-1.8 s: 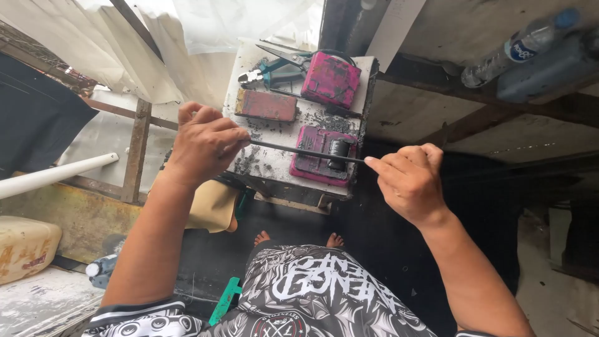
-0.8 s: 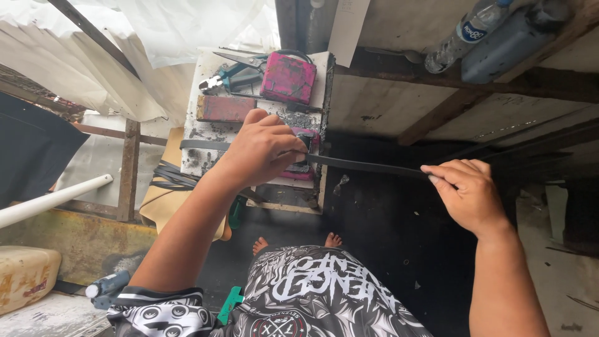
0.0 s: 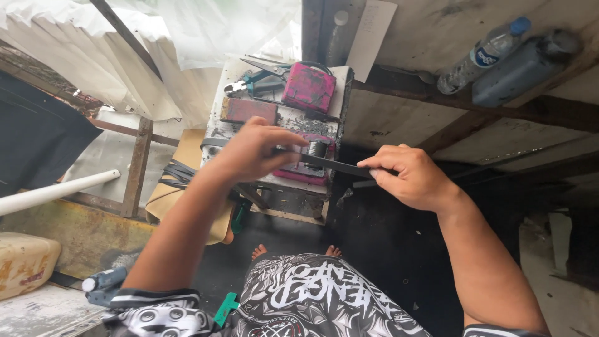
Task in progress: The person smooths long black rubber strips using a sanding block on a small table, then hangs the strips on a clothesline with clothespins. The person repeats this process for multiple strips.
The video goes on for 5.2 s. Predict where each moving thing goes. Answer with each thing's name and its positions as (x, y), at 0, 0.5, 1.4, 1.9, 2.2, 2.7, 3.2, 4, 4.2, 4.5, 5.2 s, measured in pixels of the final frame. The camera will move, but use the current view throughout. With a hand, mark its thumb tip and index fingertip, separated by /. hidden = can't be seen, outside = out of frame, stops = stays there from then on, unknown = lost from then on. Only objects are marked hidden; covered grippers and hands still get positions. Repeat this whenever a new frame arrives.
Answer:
long black rubber strip: (332, 165) (273, 150) (349, 167) (373, 172) (374, 170) (351, 161) (272, 142) (321, 152) (343, 157) (371, 164) (385, 165)
left hand: (300, 159)/(305, 148) (213, 141)/(214, 136) (290, 150)/(281, 155) (314, 152)/(311, 154) (326, 153)/(326, 147) (326, 155)/(330, 146) (213, 133)/(214, 128) (259, 140)/(258, 140) (279, 142)/(277, 144) (312, 143)/(302, 154) (336, 145)/(334, 140)
right hand: (373, 171)/(361, 167) (344, 163)/(333, 160) (433, 181)/(411, 181) (442, 193)/(431, 186) (436, 183)/(420, 181) (384, 163)/(371, 160) (345, 156)/(333, 152) (392, 165)/(379, 164) (416, 173)/(402, 171) (451, 181)/(428, 179) (435, 172)/(419, 169)

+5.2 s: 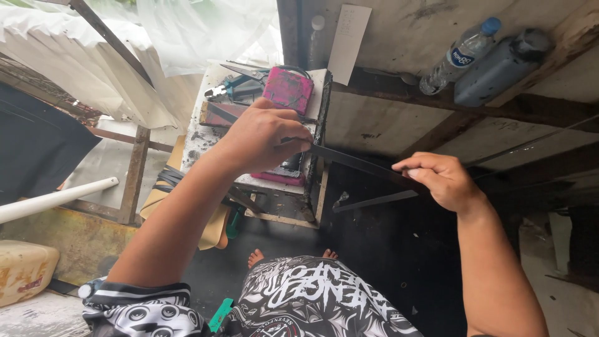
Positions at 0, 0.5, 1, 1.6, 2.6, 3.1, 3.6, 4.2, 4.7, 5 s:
long black rubber strip: (360, 165) (341, 159) (269, 143) (253, 142) (339, 159) (393, 174) (464, 210) (479, 250) (464, 223) (444, 221)
left hand: (310, 145)/(308, 141) (306, 151)/(310, 143) (194, 138)/(200, 132) (186, 134)/(187, 130) (266, 145)/(264, 145) (315, 153)/(310, 156) (349, 177)/(351, 177) (350, 217)/(353, 221) (345, 226)/(346, 232) (329, 231)/(333, 237)
right hand: (412, 171)/(397, 169) (372, 161)/(359, 157) (344, 151)/(335, 149) (325, 150)/(312, 147) (419, 174)/(402, 171) (480, 196)/(456, 191) (532, 245)/(518, 234) (579, 275)/(563, 262) (529, 260)/(522, 246) (512, 260)/(505, 245)

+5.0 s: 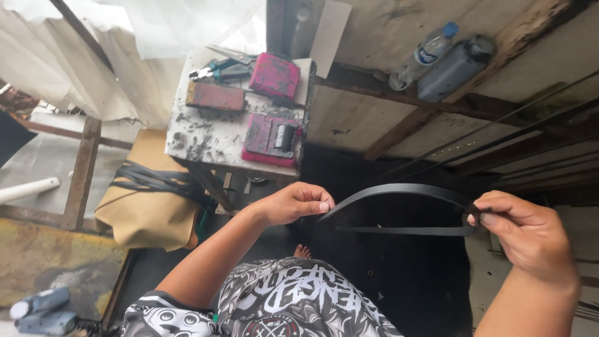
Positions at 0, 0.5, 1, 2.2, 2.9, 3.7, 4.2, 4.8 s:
long black rubber strip: (431, 190) (380, 209) (242, 251) outside outside outside outside outside
left hand: (328, 206)/(330, 213) (263, 215)/(269, 219) (107, 288)/(124, 285) outside unknown
right hand: (484, 219)/(479, 207) (445, 230)/(433, 216) (313, 263)/(290, 246) outside outside outside unknown

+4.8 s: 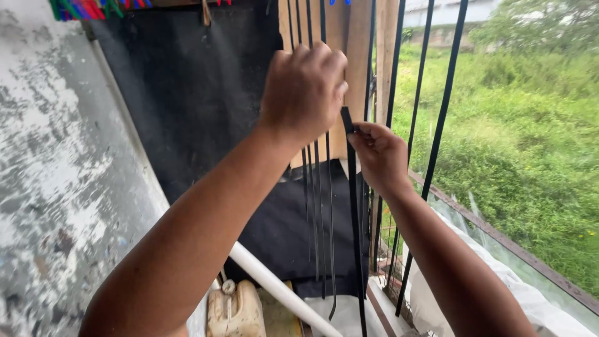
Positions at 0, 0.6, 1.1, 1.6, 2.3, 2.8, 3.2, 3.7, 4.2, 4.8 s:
long black rubber strip: (355, 215) (371, 137) (374, 116) (372, 110) (371, 112) (351, 110) (344, 122) (347, 137) (346, 175) (346, 175)
blue clothespin: (339, 3) outside outside outside outside outside hidden hidden hidden hidden
left hand: (343, 81)/(340, 65) outside outside outside outside outside outside outside/(285, 15) (282, 113)/(278, 98) outside
right hand: (351, 138)/(352, 126) (382, 53)/(380, 44) (374, 31)/(369, 19) (371, 26)/(363, 15) (371, 25)/(359, 15) (364, 52)/(342, 56) (368, 86)/(336, 96) (368, 113)/(336, 128) (357, 142)/(330, 157) (389, 261)/(391, 274)

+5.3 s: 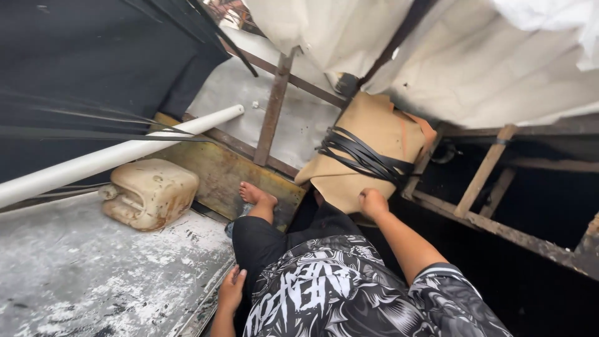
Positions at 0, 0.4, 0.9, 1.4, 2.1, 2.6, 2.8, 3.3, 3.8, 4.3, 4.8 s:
long black rubber strip: hidden hidden hidden (378, 169) (376, 166) (404, 286) (449, 329) outside (548, 335) (544, 316) outside
left hand: (243, 271)/(238, 266) (242, 301)/(234, 294) (291, 246)/(280, 248) (273, 277)/(267, 267) (280, 295)/(273, 287) (385, 270)/(401, 254) (417, 282)/(427, 272) (489, 300)/(495, 290) outside/(522, 325) (516, 335)/(519, 323) outside/(586, 320)
right hand: (361, 196)/(360, 198) (373, 174)/(378, 163) (373, 173)/(374, 173) (382, 180)/(386, 180) (381, 172)/(385, 172) (418, 306)/(422, 311) outside outside outside (578, 331)/(565, 319) outside

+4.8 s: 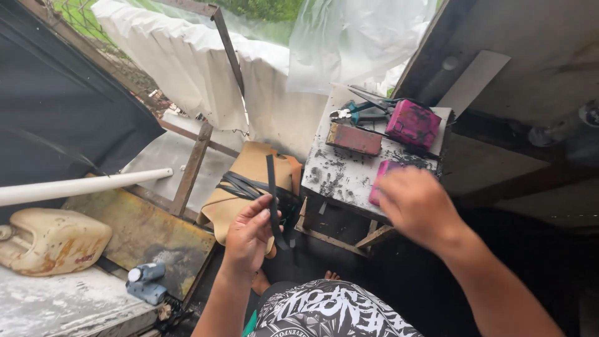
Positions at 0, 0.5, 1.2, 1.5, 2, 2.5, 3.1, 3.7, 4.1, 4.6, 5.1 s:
long black rubber strip: (277, 229) (279, 256) (284, 271) (282, 268) (281, 268) (298, 249) (296, 228) (289, 223) (288, 207) (304, 207) (315, 211)
reddish-brown sanding block: (354, 139) (352, 138) (310, 209) (321, 199) (338, 152) (334, 151) (334, 151) (334, 151) (337, 151) (364, 158) (363, 197)
left hand: (267, 214)/(268, 198) (273, 235)/(273, 208) (288, 253)/(298, 222) (287, 254)/(295, 223) (282, 255)/(294, 225) (292, 250)/(300, 238) (266, 275)/(276, 273) (277, 249)/(275, 241) (276, 227)/(283, 215) (292, 239)/(297, 217) (301, 240)/(308, 215)
right hand: (374, 194)/(374, 187) (359, 152)/(366, 130) (331, 225)/(328, 210) (335, 217)/(335, 201) (345, 173)/(350, 163) (319, 172)/(315, 169) (403, 71)/(389, 66) (368, 120)/(376, 131) (352, 181)/(362, 162) (371, 173)/(378, 160) (383, 226)/(379, 205)

